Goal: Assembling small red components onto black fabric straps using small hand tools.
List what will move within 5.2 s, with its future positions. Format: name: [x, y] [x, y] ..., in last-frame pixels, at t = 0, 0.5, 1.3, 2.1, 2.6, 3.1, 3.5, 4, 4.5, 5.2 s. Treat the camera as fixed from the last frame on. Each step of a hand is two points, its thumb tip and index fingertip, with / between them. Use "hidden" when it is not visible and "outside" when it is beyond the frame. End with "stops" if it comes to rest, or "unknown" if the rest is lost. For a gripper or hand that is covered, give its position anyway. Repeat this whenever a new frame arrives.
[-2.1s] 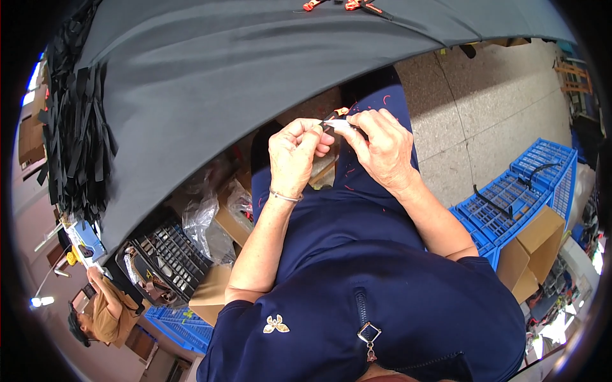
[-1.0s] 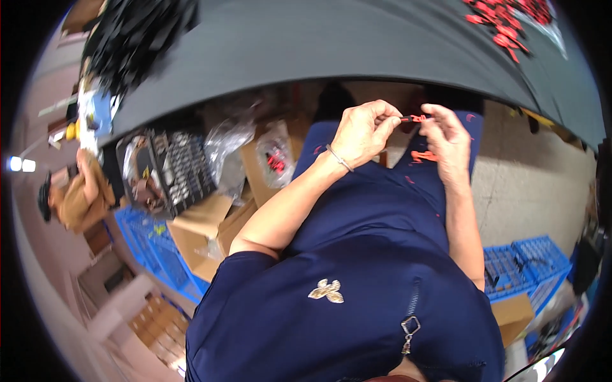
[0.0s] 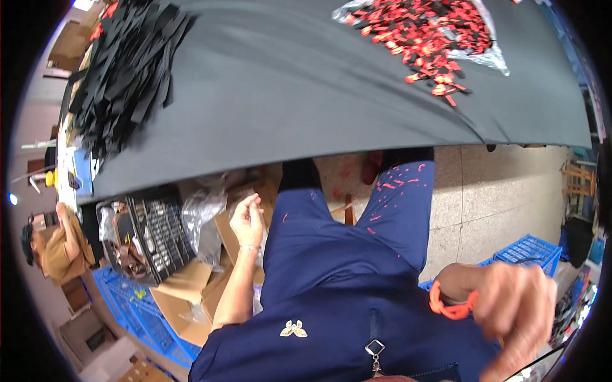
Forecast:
metal thread snips with orange cord: hidden hidden hidden [398, 108] [441, 103] hidden hidden hidden hidden hidden
short black strap with red component: [415, 77] [415, 77] [382, 62] [368, 77] [279, 85] [279, 96] stops
left hand: [254, 202]/[256, 195] [387, 89]/[396, 78] [372, 63]/[366, 63] [360, 80]/[365, 89] [272, 96]/[274, 96] [277, 104]/[271, 104] [281, 105]/[277, 104] stops

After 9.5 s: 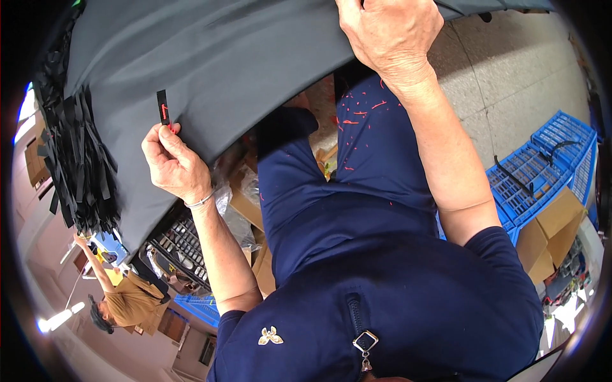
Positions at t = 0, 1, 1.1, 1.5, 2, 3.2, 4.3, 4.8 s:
metal thread snips with orange cord: hidden [380, 42] [356, 127] [329, 97] hidden [307, 121] [339, 118] [365, 154]
short black strap with red component: [164, 112] [159, 110] [160, 108] [159, 108] [167, 107] [169, 109] [231, 120] [325, 166]
left hand: [163, 125]/[164, 124] [158, 124]/[161, 124] [158, 124]/[161, 123] [159, 124]/[161, 124] [164, 124]/[166, 123] [165, 127]/[169, 125] [218, 142]/[230, 138] [313, 181]/[322, 175]
right hand: outside [346, 31]/[349, 22] [326, 103]/[330, 105] [322, 97]/[318, 105] [305, 67]/[302, 72] [307, 132]/[309, 132] [301, 127]/[305, 100] [334, 162]/[339, 132]

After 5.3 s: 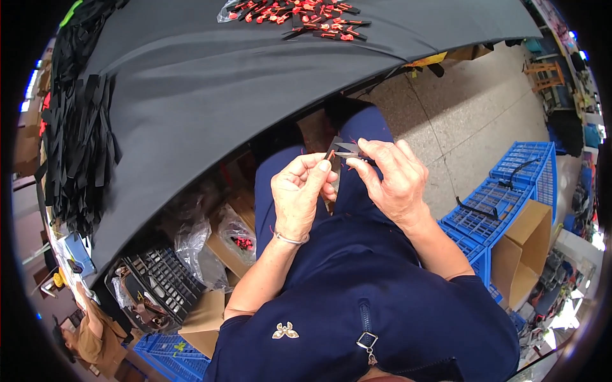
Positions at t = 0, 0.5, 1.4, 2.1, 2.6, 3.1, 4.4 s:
metal thread snips with orange cord: [358, 152] [356, 152] [380, 142] [361, 156] [372, 141] [367, 138] [383, 118]
short black strap with red component: [332, 154] [332, 153] [348, 158] [338, 155] [243, 200] hidden hidden
left hand: [324, 161]/[329, 158] [326, 160]/[331, 158] [340, 164]/[342, 163] [329, 160]/[336, 154] [240, 208]/[245, 204] [226, 258]/[224, 257] [329, 58]/[328, 58]
right hand: [356, 161]/[366, 142] [354, 159]/[364, 145] [364, 144]/[364, 155] [360, 158]/[367, 152] [370, 141]/[371, 137] [368, 141]/[368, 136] [380, 121]/[381, 119]

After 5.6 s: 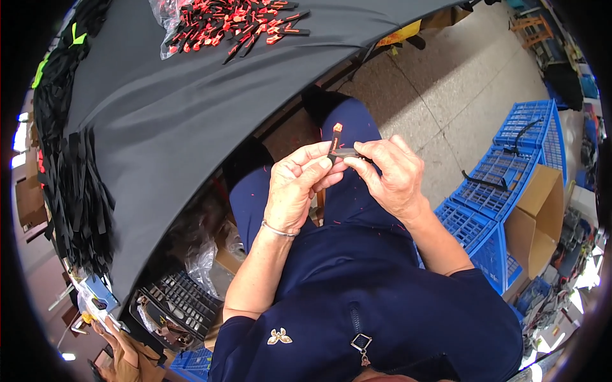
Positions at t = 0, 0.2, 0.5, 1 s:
metal thread snips with orange cord: [354, 153] [355, 151] [351, 150] [344, 135]
short black strap with red component: [336, 140] [334, 140] [333, 139] [330, 155]
left hand: [327, 159]/[333, 145] [326, 155]/[333, 144] [323, 153]/[331, 144] [325, 168]/[328, 158]
right hand: [353, 159]/[364, 146] [353, 157]/[365, 147] [352, 156]/[362, 147] [327, 146]/[331, 142]

